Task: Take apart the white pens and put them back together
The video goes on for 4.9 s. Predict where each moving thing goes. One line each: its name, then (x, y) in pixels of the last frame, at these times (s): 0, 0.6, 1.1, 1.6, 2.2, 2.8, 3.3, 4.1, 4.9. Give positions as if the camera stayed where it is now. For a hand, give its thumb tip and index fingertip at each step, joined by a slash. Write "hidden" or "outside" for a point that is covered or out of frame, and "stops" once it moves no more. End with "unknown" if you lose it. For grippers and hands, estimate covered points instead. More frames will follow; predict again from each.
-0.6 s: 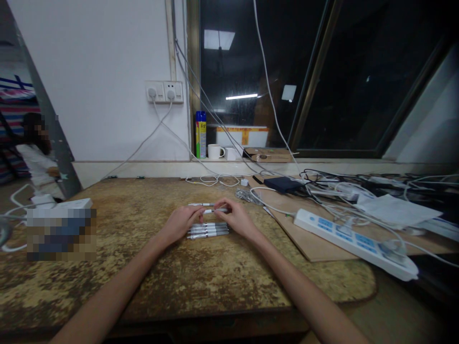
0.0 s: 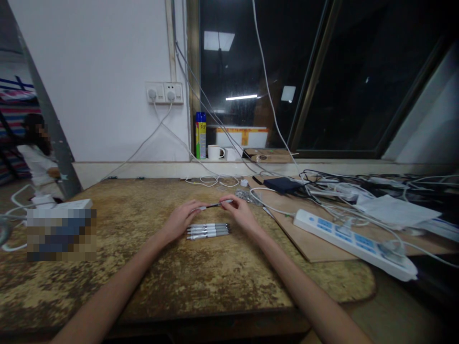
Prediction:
white pen: (202, 208) (198, 206) (201, 208) (195, 201) (196, 207) (196, 209) (197, 209) (198, 204) (199, 206)
thin dark ink refill: (213, 205) (211, 204) (214, 206) (221, 196) (223, 193) (223, 193) (227, 193) (227, 197) (215, 203)
grey pen grip section: (227, 202) (236, 199) (236, 202) (236, 205) hidden hidden (235, 202) (239, 205) (230, 204)
left hand: (202, 210)/(211, 207) (200, 207)/(207, 205) (202, 210)/(210, 208) (197, 203)/(201, 195) (199, 208)/(204, 205) (200, 210)/(205, 207) (200, 210)/(205, 207) (200, 204)/(206, 201) (203, 207)/(207, 204)
right hand: (222, 203)/(220, 201) (231, 198)/(230, 198) (223, 203)/(222, 210) (236, 190)/(233, 203) (229, 195)/(227, 194) (229, 194)/(226, 194) (237, 189)/(232, 200) (241, 187)/(235, 206) (221, 201)/(219, 206)

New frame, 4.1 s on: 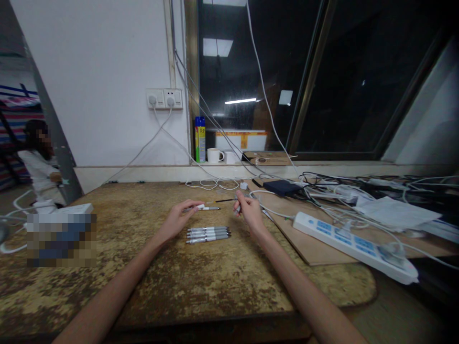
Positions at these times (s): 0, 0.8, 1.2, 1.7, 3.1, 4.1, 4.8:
thin dark ink refill: (226, 201) (214, 207) (214, 210) (212, 206) hidden hidden hidden
grey pen grip section: (238, 208) (229, 207) (227, 209) (226, 205) (219, 206) (216, 212) (214, 213)
left hand: (199, 208)/(205, 204) (202, 211)/(206, 207) (204, 214)/(207, 210) (201, 210)/(204, 207) (203, 211)/(207, 210) (205, 215)/(209, 213) (205, 216)/(207, 212)
right hand: (239, 190)/(234, 209) (220, 205)/(219, 210) (219, 206)/(219, 215) (225, 203)/(221, 202) (217, 209)/(214, 207) (216, 207)/(213, 210) (217, 209)/(212, 211)

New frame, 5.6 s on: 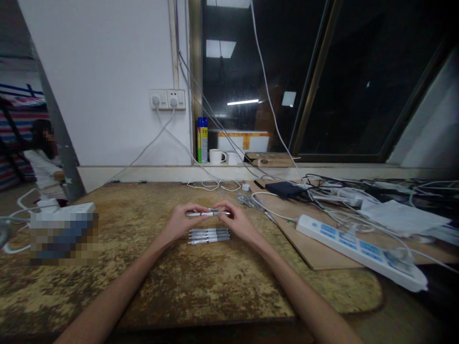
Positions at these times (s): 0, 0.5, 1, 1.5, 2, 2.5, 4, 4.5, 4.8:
white pen: (205, 214) (206, 216) (207, 217) (207, 218) (236, 210) (241, 208) stops
grey pen grip section: (220, 213) (217, 216) (218, 217) (201, 234) (232, 224) (234, 219) stops
left hand: (208, 217)/(209, 212) (209, 218)/(211, 214) (211, 219)/(211, 211) (211, 215)/(215, 214) (201, 205)/(206, 206) stops
right hand: (218, 214)/(214, 210) (218, 210)/(212, 212) (217, 211)/(213, 214) (214, 212)/(210, 209) (242, 192)/(238, 196) (252, 188)/(246, 194) (259, 186)/(253, 191) (256, 188)/(252, 190) (250, 188)/(248, 193)

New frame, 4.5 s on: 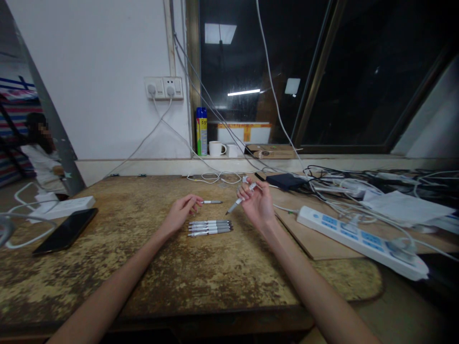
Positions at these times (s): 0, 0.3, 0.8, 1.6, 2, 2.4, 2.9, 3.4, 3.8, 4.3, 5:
white pen: (242, 197) (240, 198) (215, 205) (209, 203) (209, 217) stops
grey pen grip section: (232, 207) (233, 209) (227, 207) (220, 205) (220, 217) stops
left hand: (198, 198)/(204, 203) (199, 198)/(205, 202) (208, 208)/(210, 195) (197, 202)/(196, 202) (198, 218)/(197, 220) (198, 219)/(197, 222) (189, 204)/(188, 207) (122, 201)/(107, 201) (140, 196)/(134, 191) (197, 203)/(198, 201) (199, 202)/(201, 201)
right hand: (256, 180)/(252, 182) (250, 180)/(248, 185) (217, 203)/(218, 205) (226, 205)/(222, 204) (225, 216)/(222, 218) (227, 217)/(222, 220) (225, 214)/(221, 217) (225, 213)/(221, 215) (226, 211)/(221, 214) (225, 212)/(220, 213) (225, 208)/(223, 201)

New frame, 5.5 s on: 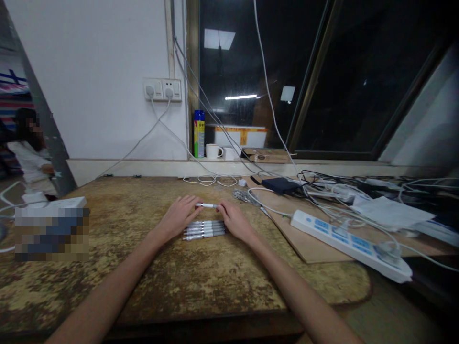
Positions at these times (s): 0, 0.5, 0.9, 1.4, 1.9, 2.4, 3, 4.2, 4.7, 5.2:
grey pen grip section: (216, 206) (217, 208) (217, 206) (218, 206) (219, 208) (220, 207) (222, 207) (234, 195) hidden hidden
right hand: (219, 206)/(218, 213) (222, 208)/(219, 216) (219, 208)/(217, 207) (216, 209)/(214, 208) (216, 209)/(215, 208) (216, 208)/(214, 207) (217, 205)/(215, 209) (232, 195)/(229, 195) (223, 198)/(222, 207) (222, 199)/(220, 206)

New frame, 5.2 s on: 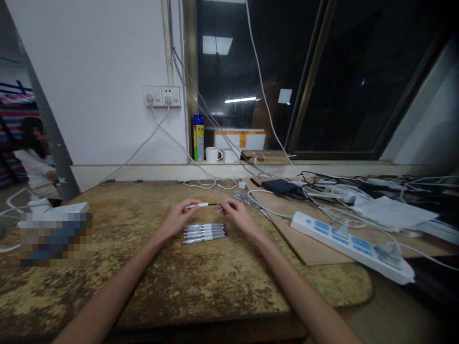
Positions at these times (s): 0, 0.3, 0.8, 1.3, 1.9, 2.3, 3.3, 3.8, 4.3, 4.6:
thin dark ink refill: (214, 204) (218, 198) (219, 195) (219, 196) (219, 196) (219, 196) (219, 197) (219, 196) (220, 200) (221, 200)
right hand: (221, 202)/(219, 209) (228, 196)/(226, 204) (229, 197)/(226, 196) (229, 198)/(225, 197) (229, 198)/(226, 196) (229, 198)/(226, 197) (229, 197)/(226, 197) (230, 196)/(227, 199) (231, 195)/(228, 205) (233, 195)/(229, 207)

